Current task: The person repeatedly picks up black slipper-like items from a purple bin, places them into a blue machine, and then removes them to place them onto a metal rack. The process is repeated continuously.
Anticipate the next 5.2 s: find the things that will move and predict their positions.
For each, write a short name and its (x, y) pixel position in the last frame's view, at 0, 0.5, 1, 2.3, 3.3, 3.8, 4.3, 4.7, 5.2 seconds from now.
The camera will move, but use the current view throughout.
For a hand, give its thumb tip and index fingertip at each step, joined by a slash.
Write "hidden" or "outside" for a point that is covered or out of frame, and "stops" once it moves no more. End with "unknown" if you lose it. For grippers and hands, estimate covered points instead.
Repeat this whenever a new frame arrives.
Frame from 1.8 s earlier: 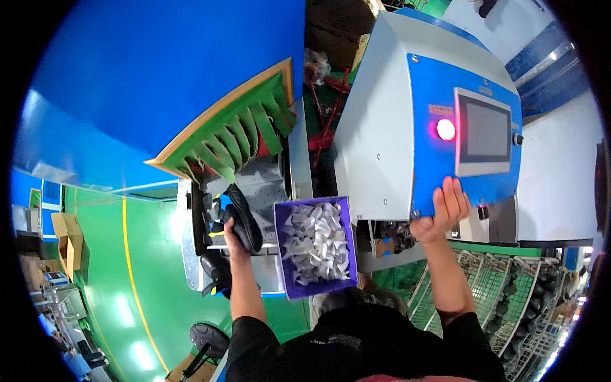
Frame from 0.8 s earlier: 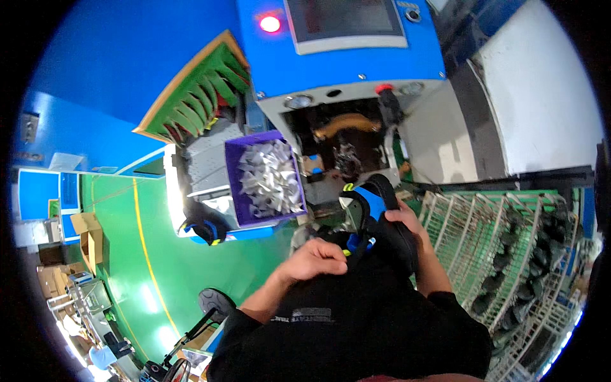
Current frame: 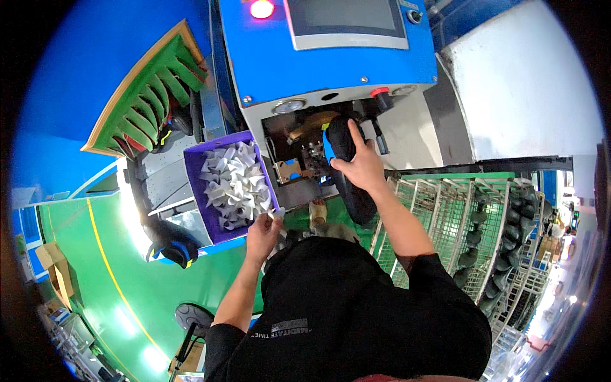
black and blue shoe: (172, 241) (172, 241) (172, 241) hidden (154, 248) (218, 345) outside hidden hidden
black and blue shoe: (347, 167) (332, 157) (354, 206) (377, 238) (171, 232) (222, 328) outside hidden hidden
black and blue shoe: (180, 119) (180, 119) (180, 119) (180, 119) (180, 119) (180, 119) (180, 119) (180, 119) (166, 145)
dark green shoe last: hidden hidden (339, 153) (439, 301) hidden hidden hidden hidden hidden
left hand: (281, 219)/(274, 222) (249, 202)/(242, 201) (324, 193)/(336, 213) (350, 215)/(341, 207) (200, 251)/(190, 251) (244, 334)/(237, 336) (226, 338)/(227, 337) (194, 150)/(181, 160) (172, 153)/(175, 150)
right hand: (335, 163)/(352, 121) (327, 157)/(342, 122) (350, 221)/(368, 193) (439, 300)/(444, 303) (368, 182)/(369, 170) (325, 169)/(320, 156) (294, 132)/(286, 111) (294, 109)/(306, 77) (298, 119)/(309, 85)

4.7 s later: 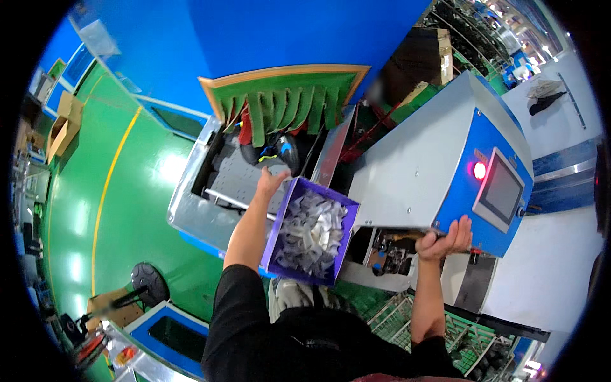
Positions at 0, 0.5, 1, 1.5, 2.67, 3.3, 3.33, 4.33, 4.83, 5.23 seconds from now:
black and blue shoe: (287, 153) (273, 153) (354, 257) (396, 292) (412, 283) (405, 245) (404, 249) (390, 283) stops
dark green shoe last: hidden hidden (342, 227) (373, 271) hidden hidden hidden (412, 264) stops
left hand: (289, 173)/(265, 168) (273, 162)/(273, 159) (333, 311)/(327, 284) (376, 296)/(367, 298) outside (406, 358)/(435, 321) (408, 356)/(436, 319) (415, 335)/(432, 307) (416, 328)/(431, 304) (414, 327)/(429, 305)
right hand: (434, 234)/(456, 221) (430, 240)/(454, 228) (356, 273)/(389, 240) (401, 303)/(422, 267) (414, 278)/(439, 259) (392, 261)/(425, 246) (392, 262)/(425, 247) (373, 297)/(401, 289) stops

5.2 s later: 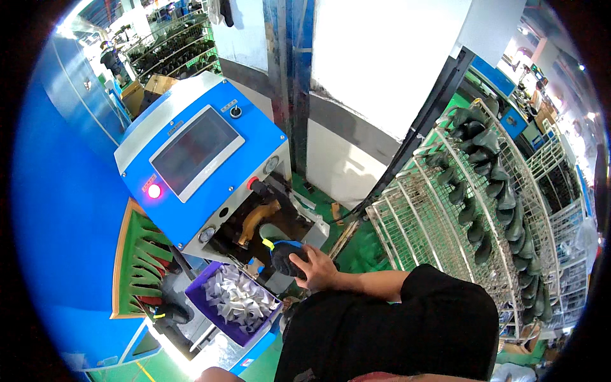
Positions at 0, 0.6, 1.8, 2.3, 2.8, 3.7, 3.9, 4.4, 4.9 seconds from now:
black and blue shoe: (288, 258) (304, 270) (305, 292) (326, 275) (344, 269) (342, 270) (341, 267) (320, 282) (214, 360)
dark green shoe last: (272, 234) (272, 234) (349, 212) (403, 221) (466, 252) (437, 255) (437, 259) (445, 248) hidden
left hand: (223, 316)/(213, 294) (273, 279)/(293, 279) (275, 282)/(290, 279) (307, 254)/(321, 261) (334, 246)/(346, 255) (326, 249)/(339, 256) (325, 249)/(340, 255) (292, 289)/(290, 294) (227, 359)/(228, 363)
right hand: (298, 278)/(292, 255) (317, 288)/(307, 267) (356, 235)/(345, 243) (410, 245)/(399, 249) (448, 269)/(465, 263) (430, 263)/(439, 262) (428, 261)/(441, 264) (437, 249)/(446, 249) (310, 212)/(305, 203)

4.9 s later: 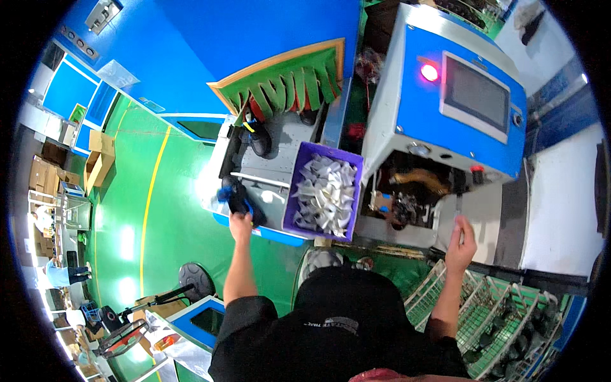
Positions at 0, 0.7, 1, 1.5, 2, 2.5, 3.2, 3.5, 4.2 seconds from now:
black and blue shoe: (256, 136) (259, 131) (278, 144) (360, 198) (418, 267) (421, 266) (420, 213) (423, 214) (400, 272)
dark green shoe last: hidden (254, 122) (275, 133) (338, 201) (391, 241) hidden hidden hidden (419, 223)
left hand: (251, 213)/(247, 215) (272, 134)/(257, 134) (274, 155)/(271, 150) (338, 249)/(328, 184) (382, 275)/(369, 278) (402, 236)/(398, 242) (354, 229)/(352, 229) (360, 225)/(356, 225) (394, 245)/(392, 268)
right hand: (459, 230)/(462, 221) (413, 160)/(440, 139) (416, 159)/(435, 137) (355, 235)/(375, 177) (422, 255)/(412, 250) (425, 269)/(429, 243) (413, 211)/(434, 185) (414, 215)/(435, 193) (394, 291)/(413, 267)

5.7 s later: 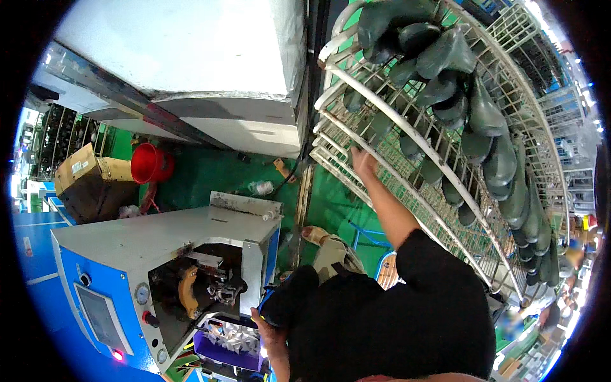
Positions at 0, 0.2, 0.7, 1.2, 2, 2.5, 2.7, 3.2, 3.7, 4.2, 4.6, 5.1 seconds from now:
black and blue shoe: (251, 381) (251, 381) (251, 381) (251, 381) outside outside outside hidden hidden hidden hidden hidden
black and blue shoe: (289, 297) (289, 298) (292, 292) (287, 309) (247, 367) outside outside hidden hidden hidden hidden hidden
black and blue shoe: (189, 332) (189, 332) (189, 332) (189, 332) (189, 332) (189, 332) (189, 332) (189, 332) (195, 336) (213, 371) outside (239, 334)
dark green shoe last: (375, 132) (355, 105) (355, 97) (355, 97) hidden hidden hidden hidden hidden hidden hidden hidden
dark green shoe last: hidden hidden hidden hidden hidden hidden hidden hidden hidden (206, 370) (213, 358) (228, 329)
left hand: (251, 308)/(276, 296) (253, 306)/(277, 299) (253, 297)/(274, 293) (253, 322)/(266, 316) (263, 365)/(266, 368) outside outside (255, 357)/(254, 358) (198, 329)/(201, 337) (226, 376)/(222, 375) (234, 374)/outside (228, 346)/(238, 338)
right hand: (352, 148)/(365, 139) (347, 119)/(354, 121) (415, 174)/(426, 178) (360, 131)/(375, 122) (268, 282)/(261, 273) (250, 317)/(242, 313) (242, 330)/(236, 327) (151, 350)/(136, 350) (167, 353)/(146, 346) (169, 355)/(150, 349) outside/(191, 360) (236, 322)/(230, 313)

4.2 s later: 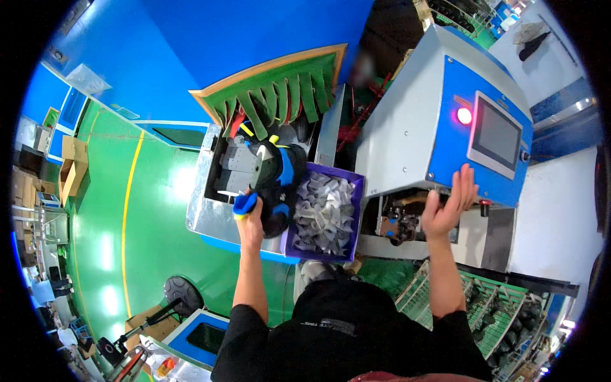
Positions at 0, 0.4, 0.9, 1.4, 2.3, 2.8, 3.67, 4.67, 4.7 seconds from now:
black and blue shoe: (280, 186) (391, 257) (444, 282) (437, 259) (428, 229) (403, 311) (434, 307) (239, 221) (244, 219)
dark green shoe last: (264, 166) (331, 206) (422, 258) hidden hidden (418, 247) (439, 326) hidden hidden
left hand: (261, 199)/(253, 189) (377, 268)/(341, 256) (391, 251)/(390, 258) (381, 258)/(368, 257) (364, 244)/(359, 243) (386, 272)/(384, 282) (416, 292)/(405, 286) (246, 245)/(241, 244) (249, 240)/(243, 238)
right hand: (433, 196)/(455, 176) (385, 269)/(404, 214) (450, 276)/(432, 259) (434, 253)/(451, 231) (410, 235)/(444, 222) (409, 290)/(425, 269) (444, 323)/(441, 332) (466, 212)/(476, 197) (461, 203)/(471, 186)

